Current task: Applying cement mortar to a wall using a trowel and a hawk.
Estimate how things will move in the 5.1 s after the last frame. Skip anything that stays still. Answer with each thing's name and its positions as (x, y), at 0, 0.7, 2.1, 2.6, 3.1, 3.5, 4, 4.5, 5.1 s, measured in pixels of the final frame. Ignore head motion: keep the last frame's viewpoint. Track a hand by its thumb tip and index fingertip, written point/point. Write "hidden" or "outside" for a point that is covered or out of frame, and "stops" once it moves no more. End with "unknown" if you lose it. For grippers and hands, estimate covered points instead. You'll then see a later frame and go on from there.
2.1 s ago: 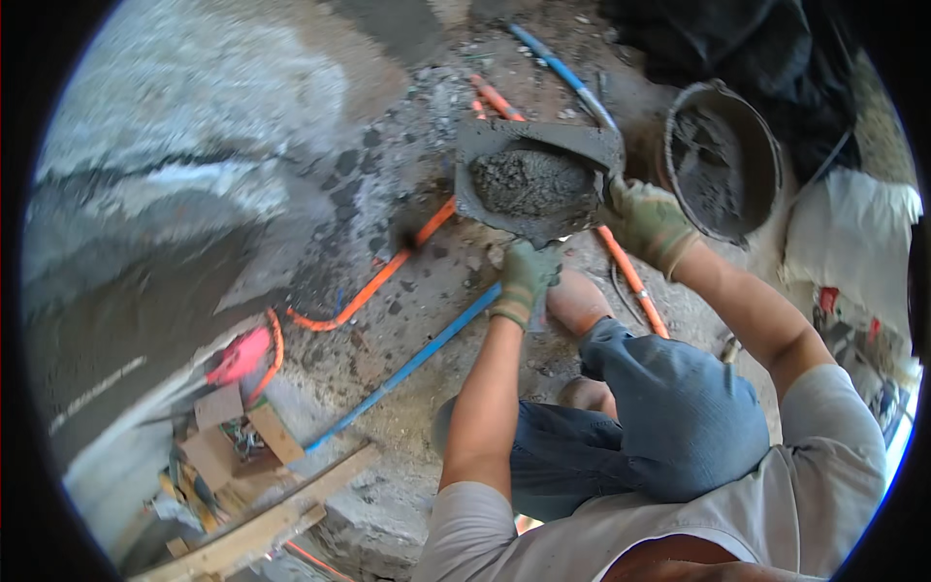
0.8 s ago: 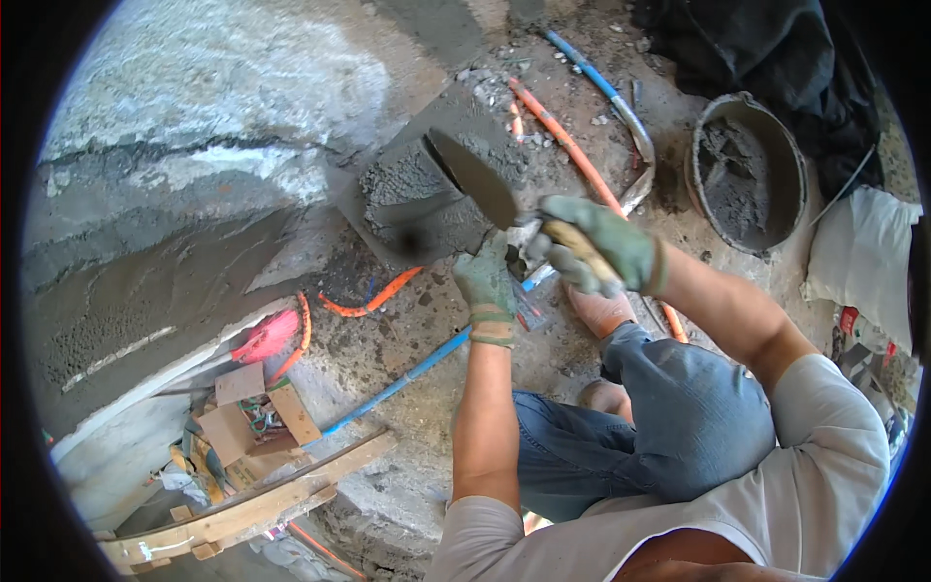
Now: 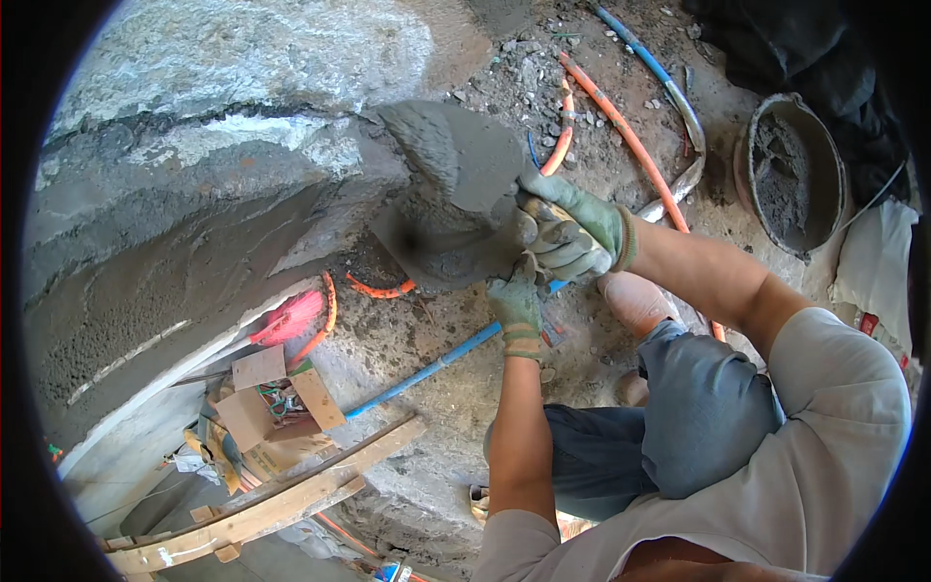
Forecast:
pointed trowel with wooden handle: (487, 178) (282, 179) (393, 253) (244, 249) (399, 178) (293, 165) (416, 255) (499, 218) (503, 184)
square mortar hawk: (451, 215) (479, 227) (487, 219) (488, 218) (488, 245) (487, 250) (447, 205) (457, 210) (457, 207)
left hand: (521, 253)/(524, 259) (531, 262)/(530, 270) (481, 274)/(498, 260) (496, 299)/(511, 294) (542, 255)/(543, 263) (536, 256)/(535, 266) (488, 254)/(496, 251) (521, 250)/(517, 249) (517, 267)/(513, 269)
right hand: (528, 181)/(535, 229) (331, 213)/(351, 207) (402, 274)/(407, 295) (238, 319)/(246, 339) (430, 201)/(447, 221) (297, 193)/(307, 208) (479, 242)/(484, 274) (560, 244)/(564, 269) (546, 210)/(541, 248)

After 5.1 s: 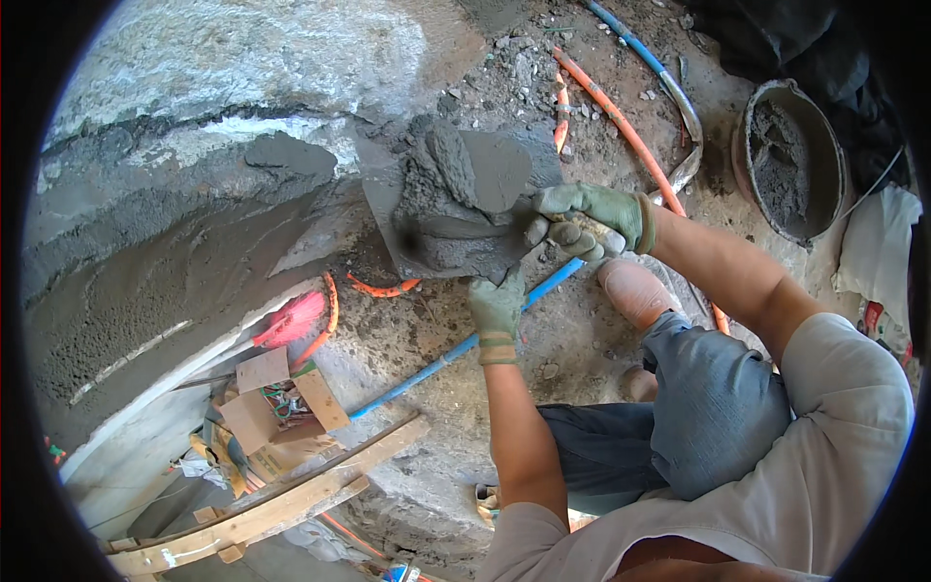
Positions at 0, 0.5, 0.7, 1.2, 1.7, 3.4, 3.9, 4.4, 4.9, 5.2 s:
pointed trowel with wooden handle: (498, 178) (370, 145) (347, 146) (327, 158) (325, 149) (358, 254) (474, 218) (399, 225) (490, 217) (452, 226)
square mortar hawk: (454, 204) (465, 236) (486, 222) (507, 168) (499, 173) (407, 235) (436, 195) (409, 224) (388, 234) (413, 254)
left hand: (515, 261)/(511, 264) (515, 265)/(513, 272) (533, 259)/(529, 267) (540, 253)/(537, 261) (542, 255)/(541, 261) (487, 260)/(483, 258) (507, 250)/(508, 251) (489, 252)/(488, 257) (483, 274)/(483, 282) (502, 287)/(502, 288)
right hand: (541, 202)/(538, 240) (417, 166)/(418, 189) (365, 200)/(373, 202) (360, 230)/(367, 226) (350, 229)/(359, 223) (466, 283)/(451, 236) (577, 219)/(551, 198) (511, 237)/(492, 222) (554, 233)/(540, 274) (510, 231)/(516, 290)

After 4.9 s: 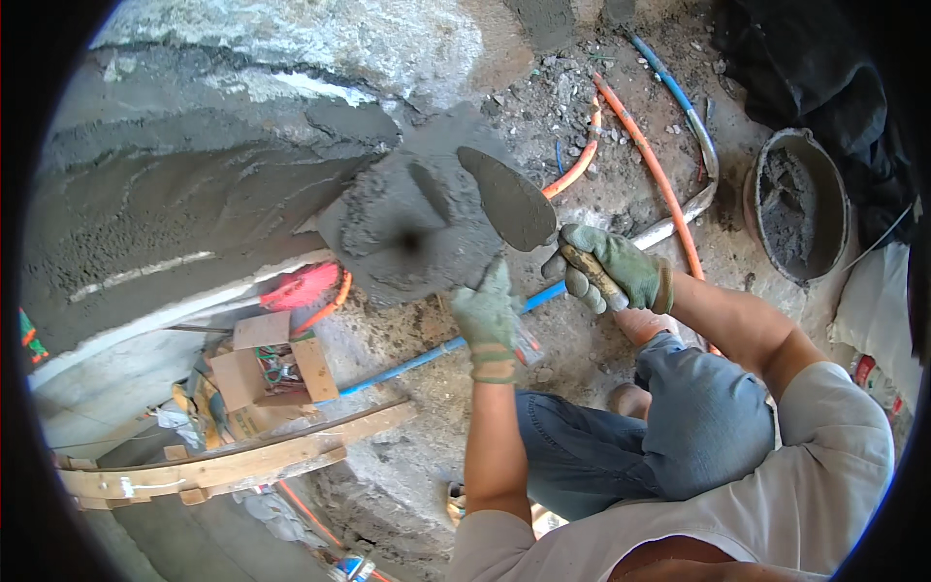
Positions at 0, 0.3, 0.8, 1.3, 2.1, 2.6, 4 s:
pointed trowel with wooden handle: (516, 208) (483, 207) (320, 139) (328, 105) (209, 172) (368, 180) (412, 250)
square mortar hawk: (419, 211) (438, 236) (449, 258) (450, 255) (458, 256) (454, 242) (444, 255)
left hand: (500, 263)/(499, 271) (515, 279)/(515, 281) (511, 296)/(509, 297) (508, 296)/(509, 299) (522, 290)/(523, 294) (520, 288)/(523, 294) (512, 289)/(514, 294)
right hand: (572, 231)/(553, 269) (534, 221)/(532, 273) (378, 176)/(372, 159) (356, 163)/(363, 168) (321, 227)/(324, 221) (455, 172)/(453, 148) (474, 237)/(488, 230)

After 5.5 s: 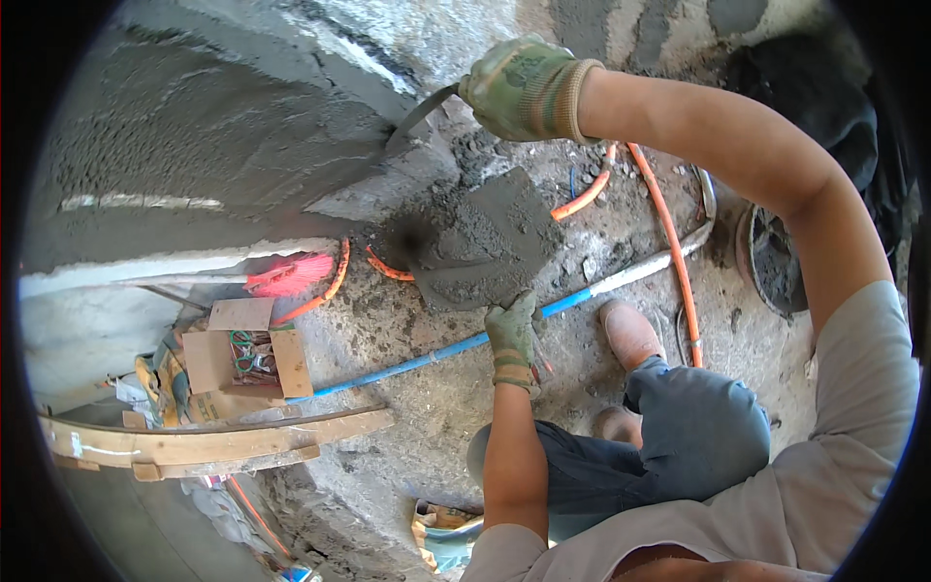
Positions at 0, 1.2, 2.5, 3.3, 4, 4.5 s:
pointed trowel with wooden handle: (426, 106) (471, 214) (387, 150) (274, 62) (264, 40) (351, 102)
square mortar hawk: (480, 242) (377, 197) (327, 237) (295, 358) (315, 335) (312, 333)
left hand: (530, 293)/(528, 300) (486, 283)/(483, 282) (454, 304)/(455, 308) (390, 407)/(383, 410) (410, 389)/(402, 390) (405, 376)/(404, 378)
right hand: (498, 104)/(498, 93) (574, 220)/(563, 170) (515, 193)/(560, 249) (342, 97)/(362, 97) (326, 74)/(330, 84) (406, 110)/(412, 114)

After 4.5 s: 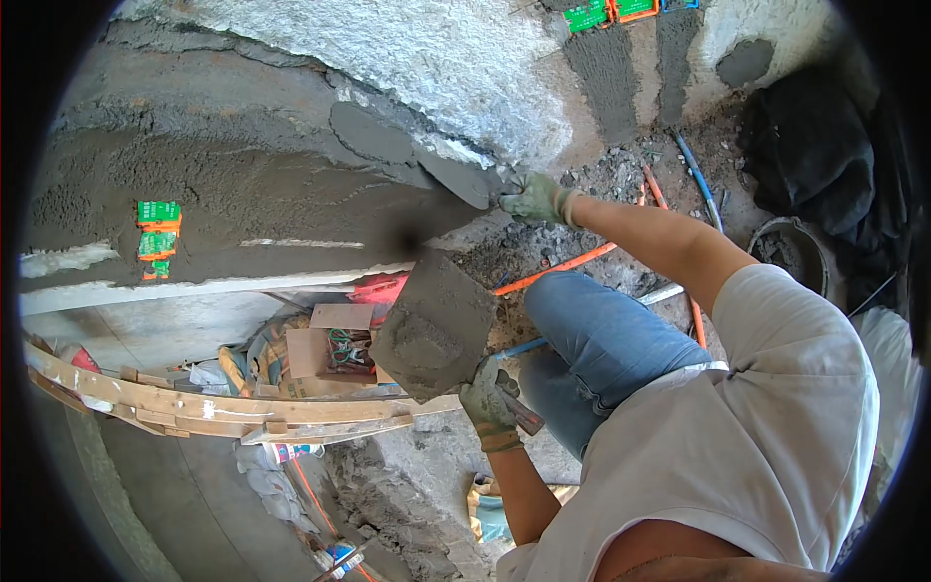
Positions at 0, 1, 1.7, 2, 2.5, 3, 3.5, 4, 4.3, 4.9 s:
pointed trowel with wooden handle: (461, 182) (506, 294) (521, 272) (514, 282) (529, 265) (501, 216) (391, 166) (436, 165) (363, 136) (473, 212)
square mortar hawk: (433, 327) (485, 284) (453, 285) (479, 281) (469, 269) (460, 304) (442, 340) (450, 343) (451, 339) (492, 295)
left hand: (492, 356)/(490, 358) (537, 322)/(534, 320) (513, 331)/(514, 334) (527, 335)/(527, 336) (517, 329)/(515, 335) (506, 352)/(501, 349) (491, 383)/(485, 382) (497, 384)/(492, 386) (499, 376)/(495, 375) (541, 338)/(540, 343)
right hand: (498, 191)/(501, 192) (561, 305)/(559, 317) (562, 294)/(563, 317) (562, 300)/(564, 319) (577, 284)/(573, 305) (547, 254)/(536, 275) (456, 223)/(455, 216) (436, 217)/(438, 223) (400, 171)/(412, 187) (534, 218)/(535, 209)

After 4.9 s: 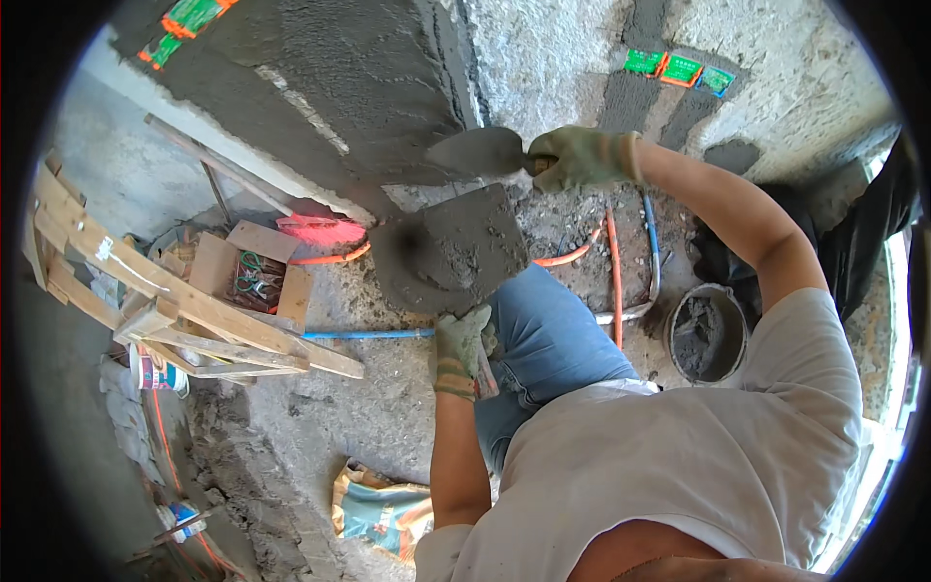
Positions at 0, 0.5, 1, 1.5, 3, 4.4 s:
pointed trowel with wooden handle: (484, 153) (432, 61) (451, 202) (454, 203) (482, 213) outside
square mortar hawk: (451, 250) (429, 264) (421, 224) (447, 200) (391, 205) (403, 215)
left hand: (486, 307)/(483, 313) (472, 317)/(471, 322) (468, 275)/(465, 278) (486, 274)/(483, 275) (441, 262)/(438, 261) (443, 283)/(439, 285)
right hand: (539, 177)/(537, 173) (506, 76)/(503, 60) (523, 246)/(520, 223) (512, 259)/(511, 241) (533, 247)/(508, 279) (455, 23)/(438, 68)

